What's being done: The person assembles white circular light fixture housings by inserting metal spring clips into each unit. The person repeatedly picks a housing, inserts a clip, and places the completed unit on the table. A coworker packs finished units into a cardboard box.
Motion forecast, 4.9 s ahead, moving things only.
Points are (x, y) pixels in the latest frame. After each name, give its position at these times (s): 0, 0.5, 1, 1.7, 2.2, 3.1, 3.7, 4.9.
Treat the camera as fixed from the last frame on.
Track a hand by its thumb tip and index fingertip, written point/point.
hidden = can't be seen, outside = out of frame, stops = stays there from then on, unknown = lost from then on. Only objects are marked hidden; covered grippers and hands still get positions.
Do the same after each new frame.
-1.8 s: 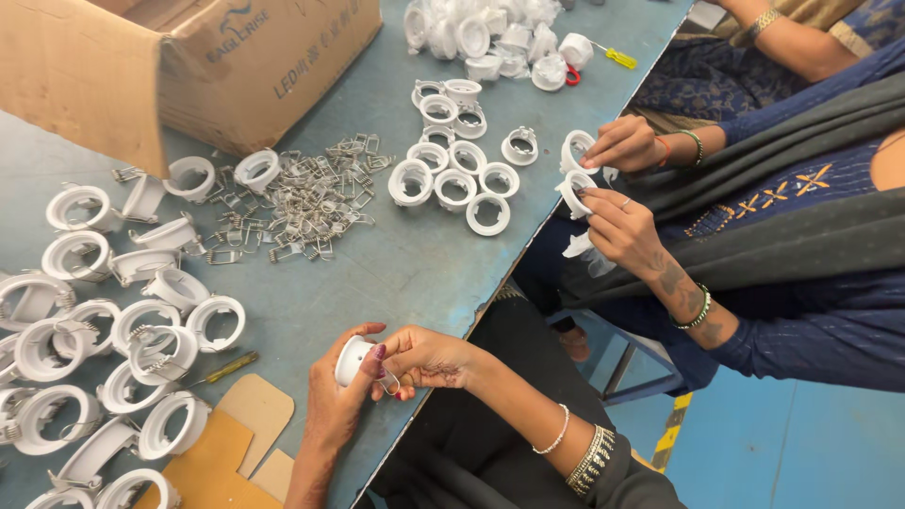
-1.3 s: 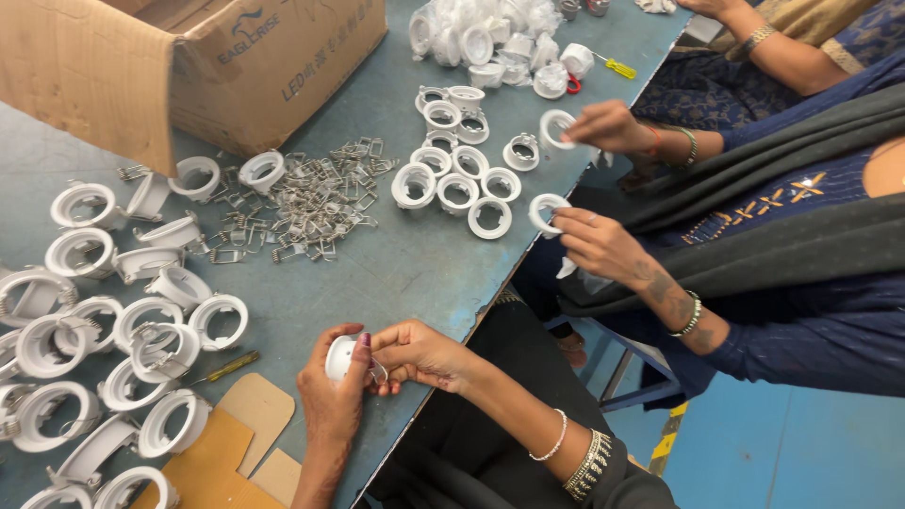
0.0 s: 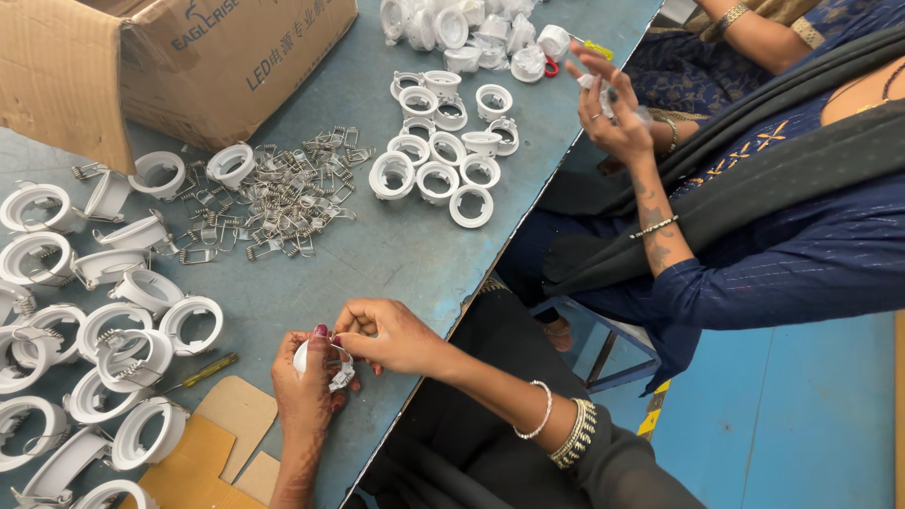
white circular light housing: (324, 363) (337, 370) (346, 388) (344, 403) (331, 379) (346, 374) stops
metal spring clip: (339, 349) (336, 341) (341, 358) (355, 361) (359, 350) (364, 353) stops
left hand: (320, 329)/(325, 344) (325, 330)/(338, 341) (334, 346)/(370, 363) (330, 360)/(364, 367) (330, 350)/(340, 339) (353, 346)/(367, 347) (361, 364)/(362, 348) (355, 367)/(349, 353)
right hand: (338, 341)/(341, 343) (342, 341)/(349, 339) (349, 358)/(337, 353) (352, 363)/(347, 365) (369, 350)/(374, 356) (368, 354)/(381, 361) (376, 360)/(375, 357) (380, 363)/(366, 351)

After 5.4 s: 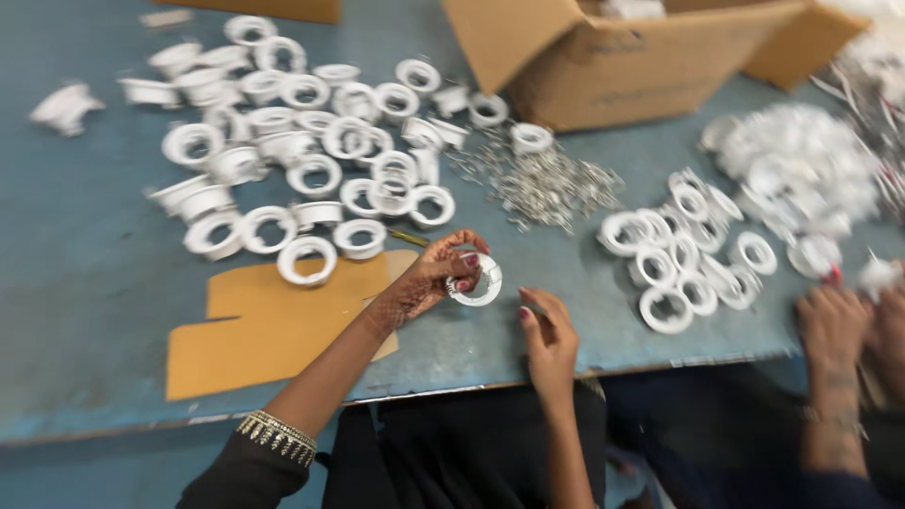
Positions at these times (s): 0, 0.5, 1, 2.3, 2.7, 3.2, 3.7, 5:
white circular light housing: (474, 279) (102, 184) (76, 181) (76, 181) hidden hidden hidden hidden
white circular light housing: (624, 232) (624, 232) (624, 232) (624, 232) (624, 232) (621, 222) (498, 289) (498, 289)
left hand: (471, 265)/(481, 252) (107, 206)/(88, 155) (183, 149)/(171, 132) (165, 102)/(169, 85) (478, 256)/(489, 245) (479, 254)/(491, 247) (483, 268)/(495, 262) (485, 269)/(496, 262)
right hand: (525, 310)/(524, 294) (506, 310)/(500, 303) (500, 313)/(494, 304) (506, 312)/(502, 304) (585, 276)/(604, 256) (601, 251)/(615, 238) (531, 284)/(532, 269) (583, 257)/(590, 248)

